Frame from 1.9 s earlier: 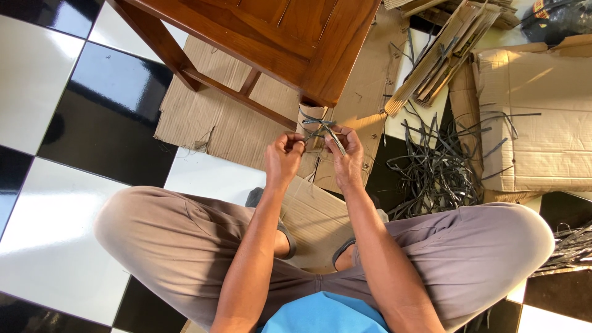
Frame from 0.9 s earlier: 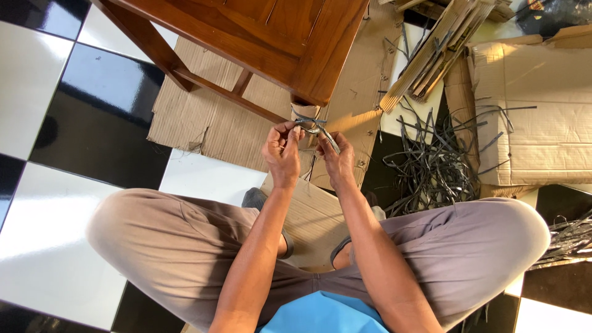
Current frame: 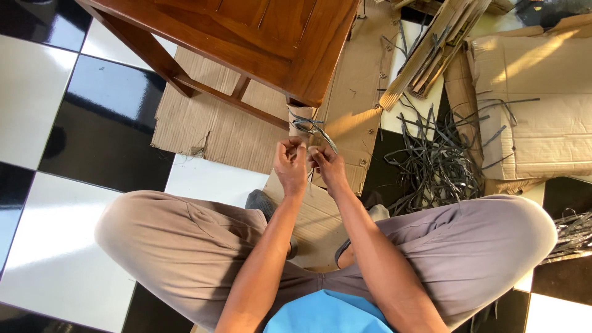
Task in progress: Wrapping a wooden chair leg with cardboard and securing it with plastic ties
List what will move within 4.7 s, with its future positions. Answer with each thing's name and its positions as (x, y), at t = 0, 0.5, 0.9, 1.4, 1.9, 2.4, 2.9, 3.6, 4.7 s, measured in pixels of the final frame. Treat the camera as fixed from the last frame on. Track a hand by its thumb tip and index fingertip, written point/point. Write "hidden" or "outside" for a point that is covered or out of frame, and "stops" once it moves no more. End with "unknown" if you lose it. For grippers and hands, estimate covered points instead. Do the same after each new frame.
black plastic tie: hidden hidden hidden (397, 198) (370, 193) (349, 190) (366, 161) (298, 129) (298, 158)
left hand: (301, 145)/(299, 143) (341, 170)/(340, 168) (356, 189)/(354, 188) (352, 189)/(350, 188) (351, 192)/(350, 188) (342, 184)/(343, 183) (290, 144)/(287, 141) (290, 129)/(292, 123) (297, 156)/(298, 159)
right hand: (313, 152)/(311, 150) (353, 171)/(352, 170) (402, 194)/(408, 190) (415, 192)/(419, 187) (387, 193)/(389, 191) (352, 195)/(353, 192) (369, 149)/(365, 156) (324, 118)/(329, 122) (308, 154)/(309, 154)

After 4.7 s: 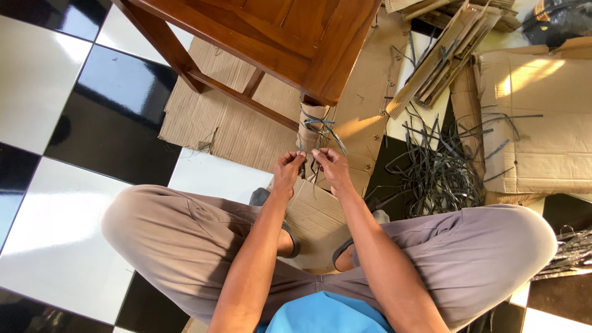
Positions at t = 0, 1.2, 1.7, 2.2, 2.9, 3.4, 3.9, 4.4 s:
black plastic tie: (304, 155) (309, 156) (308, 150) (303, 152) (305, 151) (303, 142) (307, 149) (310, 142)
left hand: (304, 154)/(304, 157) (307, 169)/(312, 163) (305, 167)/(308, 164) (293, 163)/(300, 159) (303, 146)/(305, 148) (306, 156)/(308, 146) (309, 156)/(302, 163) (297, 153)/(295, 151)
right hand: (314, 152)/(315, 153) (310, 155)/(312, 153) (312, 153)/(310, 147) (313, 154)/(305, 149) (311, 149)/(312, 148) (313, 152)/(309, 147) (317, 153)/(314, 149) (329, 143)/(330, 141)

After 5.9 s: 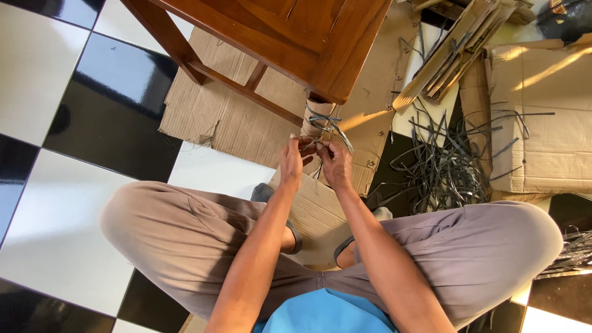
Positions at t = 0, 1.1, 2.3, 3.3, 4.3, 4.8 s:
left hand: (295, 133)/(311, 137) (315, 146)/(315, 145) (304, 137)/(303, 137) (310, 138)/(311, 137) (339, 164)/(340, 166) (347, 165)/(346, 165)
right hand: (318, 145)/(318, 144) (320, 147)/(317, 140) (316, 148)/(317, 146) (323, 161)/(323, 155) (402, 182)/(403, 173) (380, 161)/(381, 153)

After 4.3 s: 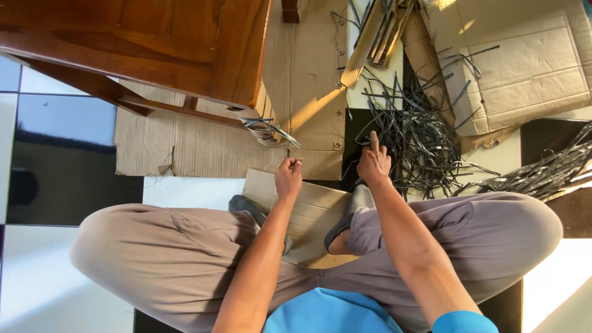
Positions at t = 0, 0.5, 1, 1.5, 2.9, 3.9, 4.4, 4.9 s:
black plastic tie: (367, 142) (355, 139) (294, 163) (307, 113) (248, 145) (272, 177) (276, 169) (269, 160)
left hand: (299, 162)/(301, 163) (305, 160)/(305, 160) (278, 156)/(284, 158) (240, 145)/(243, 141) (247, 149)/(251, 146) (268, 159)/(266, 165) (276, 165)/(276, 166) (275, 173)/(276, 168)
right hand: (366, 162)/(365, 152) (336, 148)/(334, 140) (305, 168)/(304, 166) (318, 120)/(317, 126) (294, 130)/(292, 127) (274, 173)/(273, 173) (282, 174)/(282, 170) (270, 160)/(265, 155)

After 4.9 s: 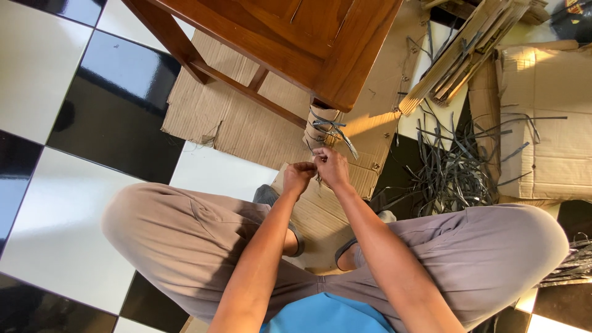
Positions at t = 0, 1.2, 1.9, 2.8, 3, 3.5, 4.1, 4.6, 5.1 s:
left hand: (314, 173)/(316, 168) (303, 163)/(304, 161) (300, 147)/(310, 152) (310, 164)/(308, 162) (307, 161)/(304, 163) (297, 157)/(295, 155) (306, 166)/(310, 164) (311, 163)/(313, 160) (314, 151)/(312, 155)
right hand: (317, 159)/(313, 154) (321, 159)/(313, 155) (318, 156)/(319, 155) (323, 161)/(321, 154) (329, 155)/(326, 152) (326, 152)/(333, 147) (321, 156)/(321, 150) (319, 158)/(313, 153) (319, 157)/(315, 155)

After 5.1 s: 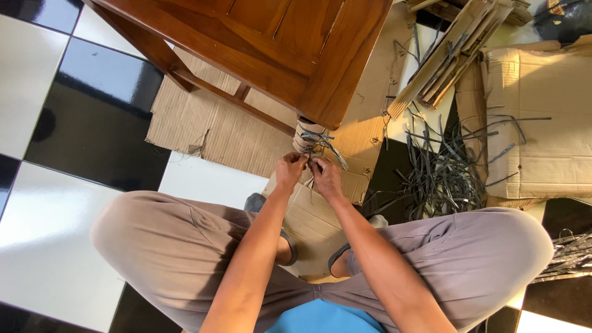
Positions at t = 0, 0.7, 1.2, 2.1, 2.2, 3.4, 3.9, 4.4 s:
brown wooden chair: (257, 52) (257, 52) (257, 52) (257, 52) (257, 52) (257, 52) (254, 49) (240, 37)
black plastic tie: (307, 158) (309, 161) (307, 162) (309, 157) (309, 155) (302, 172) stops
left hand: (307, 158)/(304, 162) (307, 158)/(307, 160) (304, 160)/(303, 161) (286, 147)/(292, 152) (287, 146)/(292, 150) (216, 90)/(218, 84) (169, 13)/(146, 31) outside/(154, 1)
right hand: (311, 165)/(308, 163) (311, 162)/(309, 158) (311, 169)/(305, 161) (321, 164)/(323, 163) (320, 168)/(324, 168) (370, 114)/(374, 86) (341, 115)/(370, 82) (331, 94)/(364, 59)

